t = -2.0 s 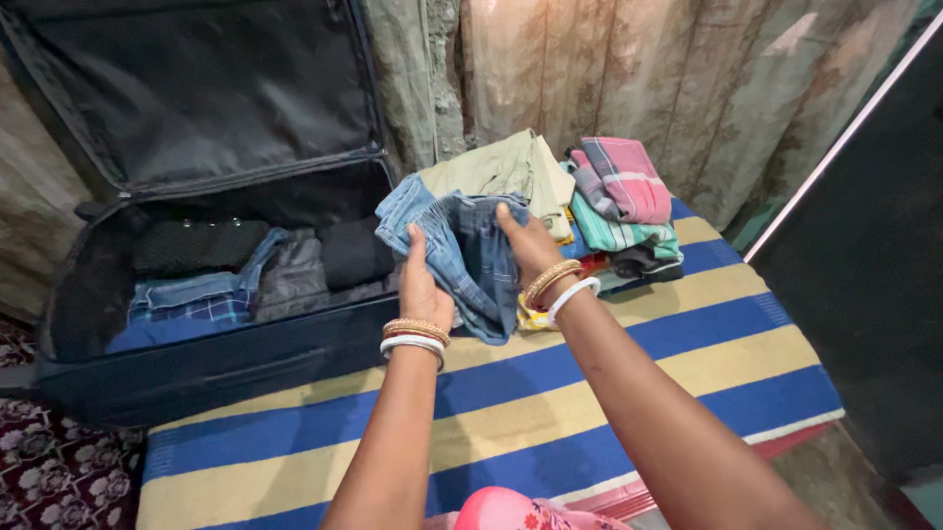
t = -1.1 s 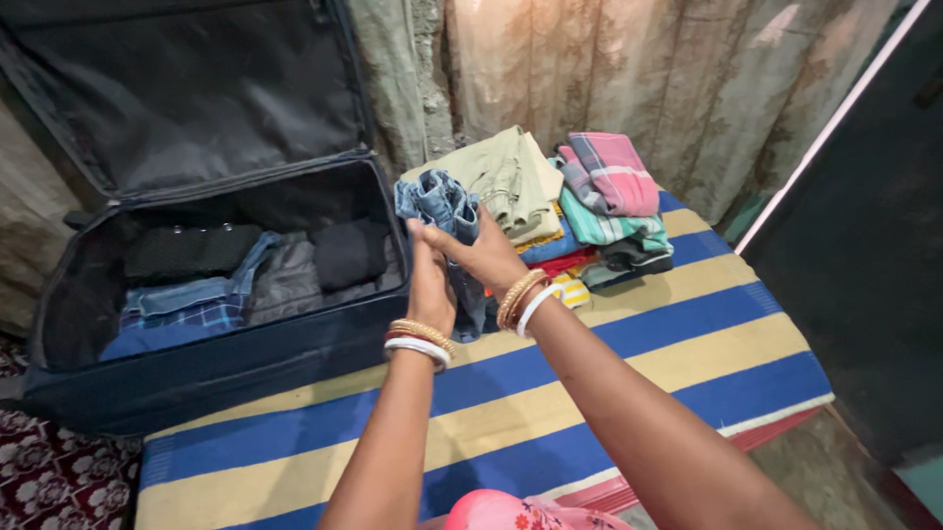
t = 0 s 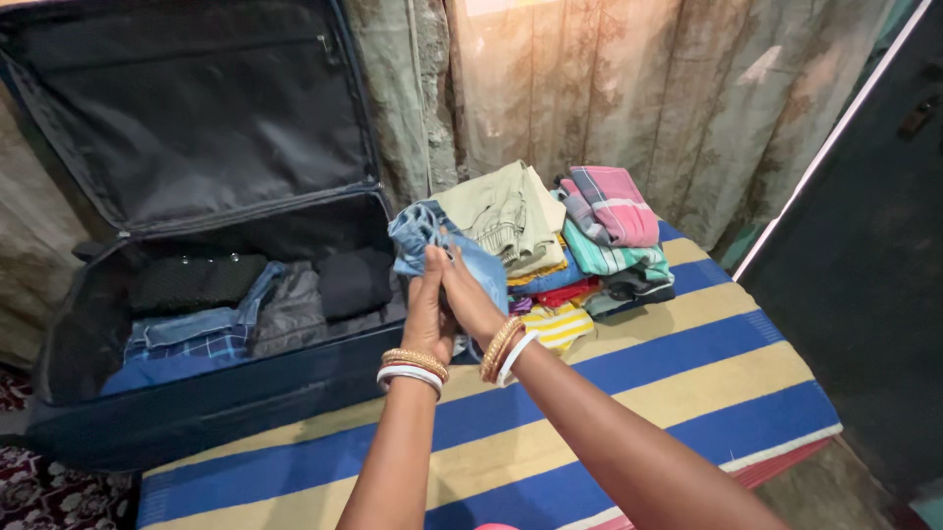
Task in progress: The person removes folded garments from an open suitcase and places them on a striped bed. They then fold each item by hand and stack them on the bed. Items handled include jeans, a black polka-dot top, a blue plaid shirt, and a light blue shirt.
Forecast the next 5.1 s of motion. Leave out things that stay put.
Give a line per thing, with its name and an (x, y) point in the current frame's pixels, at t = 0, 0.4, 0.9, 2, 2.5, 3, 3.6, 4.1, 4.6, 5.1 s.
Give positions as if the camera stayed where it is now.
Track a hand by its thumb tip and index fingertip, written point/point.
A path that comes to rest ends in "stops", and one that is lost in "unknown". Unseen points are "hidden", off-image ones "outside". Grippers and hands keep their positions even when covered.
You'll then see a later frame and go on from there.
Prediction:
light blue denim shorts: (445, 247) (442, 263) (433, 266) (493, 243) (494, 223) (552, 206) (565, 198) (578, 204) stops
left hand: (430, 251)/(450, 257) (400, 264)/(418, 260) (374, 266)/(393, 251) (458, 222)/(454, 206) (467, 215)/(478, 213) (527, 208)/(526, 202) (555, 201)/(525, 182) (546, 174)/(536, 147) (541, 191)/(529, 163) (579, 218)/(551, 190)
right hand: (442, 251)/(448, 242) (430, 289)/(441, 253) (492, 264)/(487, 245) (542, 175)/(516, 175) (523, 227)/(510, 215) (574, 203)/(564, 195) (580, 201)/(596, 180) (547, 177)/(545, 143) (551, 204)/(547, 178) (566, 204)/(569, 175)

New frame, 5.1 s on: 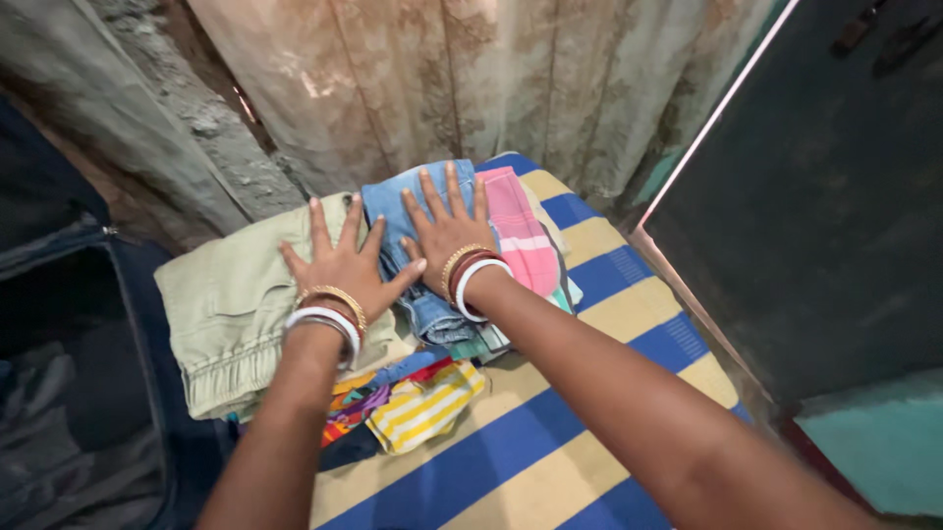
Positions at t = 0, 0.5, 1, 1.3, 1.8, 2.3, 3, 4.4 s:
left hand: (425, 271)/(380, 218) (436, 331)/(395, 227) (324, 222)/(247, 165) (352, 291)/(289, 245) (307, 296)/(272, 271) (177, 292)/(231, 274) outside/(20, 464) outside
right hand: (406, 241)/(408, 188) (457, 331)/(405, 229) (452, 340)/(400, 229) (444, 347)/(391, 235) (397, 329)/(384, 251) (296, 313)/(318, 264) (164, 410)/(186, 379) outside

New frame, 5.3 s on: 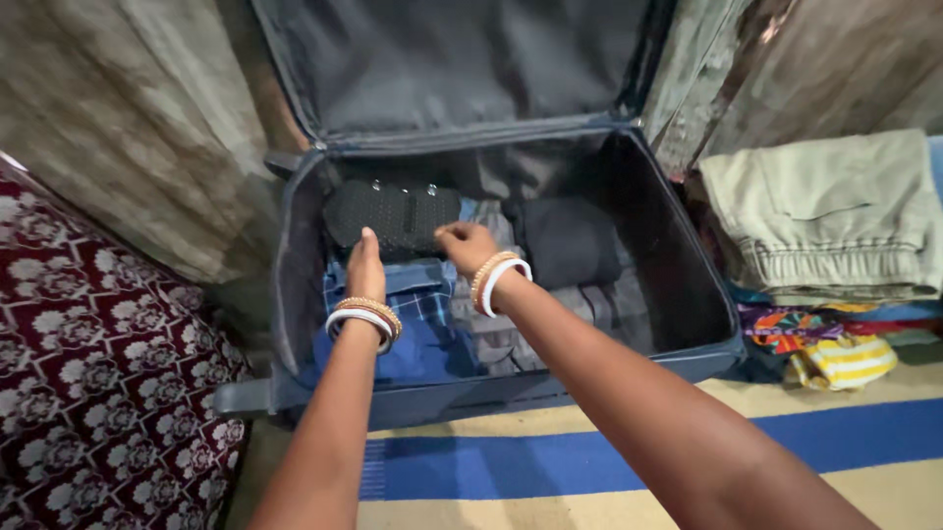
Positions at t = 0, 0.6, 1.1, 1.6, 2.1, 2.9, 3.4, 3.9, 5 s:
black polka-dot buttoned top: (392, 216) (392, 216) (394, 234) (389, 249) (471, 297) (724, 355) (793, 377) (822, 405) (874, 365)
left hand: (364, 230)/(375, 236) (373, 236)/(377, 241) (372, 245)/(328, 254) (390, 256)/(401, 252) (515, 395)/(492, 313) (724, 307)/(727, 277) (872, 302)/(875, 275) (901, 319)/(903, 285) outside
right hand: (436, 230)/(435, 233) (411, 263)/(405, 224) (433, 263)/(435, 256) (424, 327)/(432, 301) (494, 277)/(477, 272) (906, 323)/(813, 356) outside outside outside

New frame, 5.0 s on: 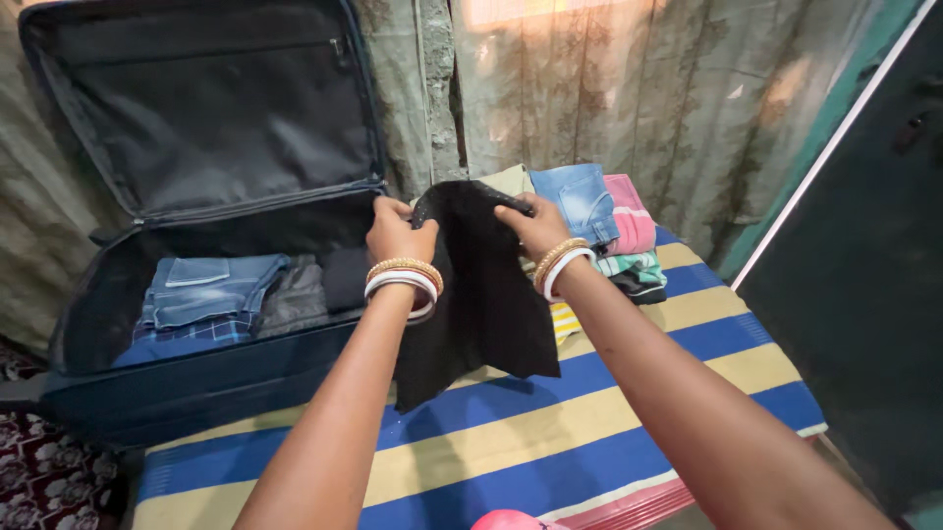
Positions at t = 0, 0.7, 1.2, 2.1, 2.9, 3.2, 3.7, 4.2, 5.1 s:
black polka-dot buttoned top: (471, 291) (468, 296) (474, 283) (516, 290) (491, 314) (493, 315) (500, 309) (437, 263) (476, 281)
left hand: (430, 219)/(403, 211) (435, 208)/(412, 204) (460, 271)/(450, 265) (428, 237)/(441, 249) (440, 243)/(443, 263) (456, 233)/(461, 254) (384, 246)/(404, 267) (405, 232)/(430, 228) (420, 252)/(439, 247)
right hand: (498, 211)/(502, 213) (468, 224)/(464, 217) (462, 180)/(454, 173) (523, 217)/(510, 212) (520, 260)/(518, 222) (488, 314)/(470, 233) (488, 285)/(496, 261) (471, 288)/(454, 249) (509, 253)/(517, 238)

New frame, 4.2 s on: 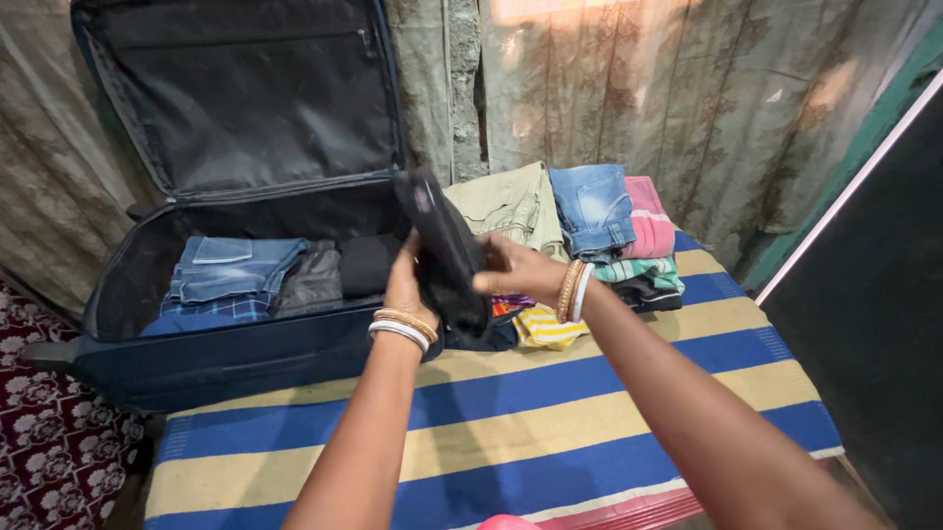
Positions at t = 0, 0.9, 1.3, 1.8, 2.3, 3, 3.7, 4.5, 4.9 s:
black polka-dot buttoned top: (445, 258) (485, 277) (468, 262) (434, 267) (475, 221) (491, 227) (465, 259) (414, 249) (441, 255)
left hand: (414, 225)/(441, 222) (429, 245)/(449, 241) (433, 239)/(460, 228) (405, 253)/(418, 254) (471, 252)/(467, 224) (418, 260)/(453, 260) (444, 267)/(442, 247) (379, 239)/(399, 235) (398, 234)/(414, 233)
right hand: (476, 286)/(463, 245) (521, 251)/(530, 237) (476, 259)/(467, 229) (445, 266)/(432, 262) (553, 193)/(477, 216) (518, 230)/(507, 225) (503, 259)/(510, 240) (447, 243)/(459, 220) (466, 234)/(453, 240)

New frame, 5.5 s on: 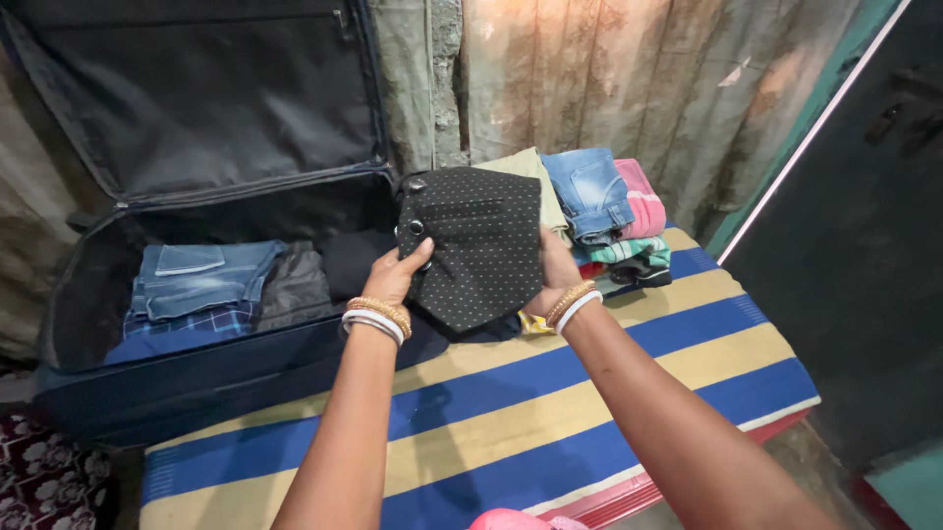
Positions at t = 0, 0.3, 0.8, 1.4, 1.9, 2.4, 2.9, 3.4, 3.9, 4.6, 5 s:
black polka-dot buttoned top: (471, 247) (480, 250) (469, 252) (409, 222) (429, 276) (440, 276) (466, 216) (535, 171) (596, 148) (597, 170) (589, 171)
left hand: (429, 244)/(434, 246) (439, 245)/(439, 251) (416, 242)/(417, 247) (363, 232)/(425, 221) (357, 222)/(422, 220) (416, 223)/(424, 224) (402, 186)/(452, 163) (494, 155)/(465, 161) (567, 146)/(563, 143) (573, 170)/(549, 145) (591, 182)/(571, 154)
right hand: (523, 216)/(491, 223) (506, 240)/(479, 233) (539, 215)/(490, 227) (441, 251)/(441, 221) (469, 209)/(437, 222) (437, 252)/(419, 246) (444, 243)/(449, 201) (567, 147)/(552, 150) (631, 127)/(612, 134) (618, 132)/(622, 115) (592, 168)/(592, 145)

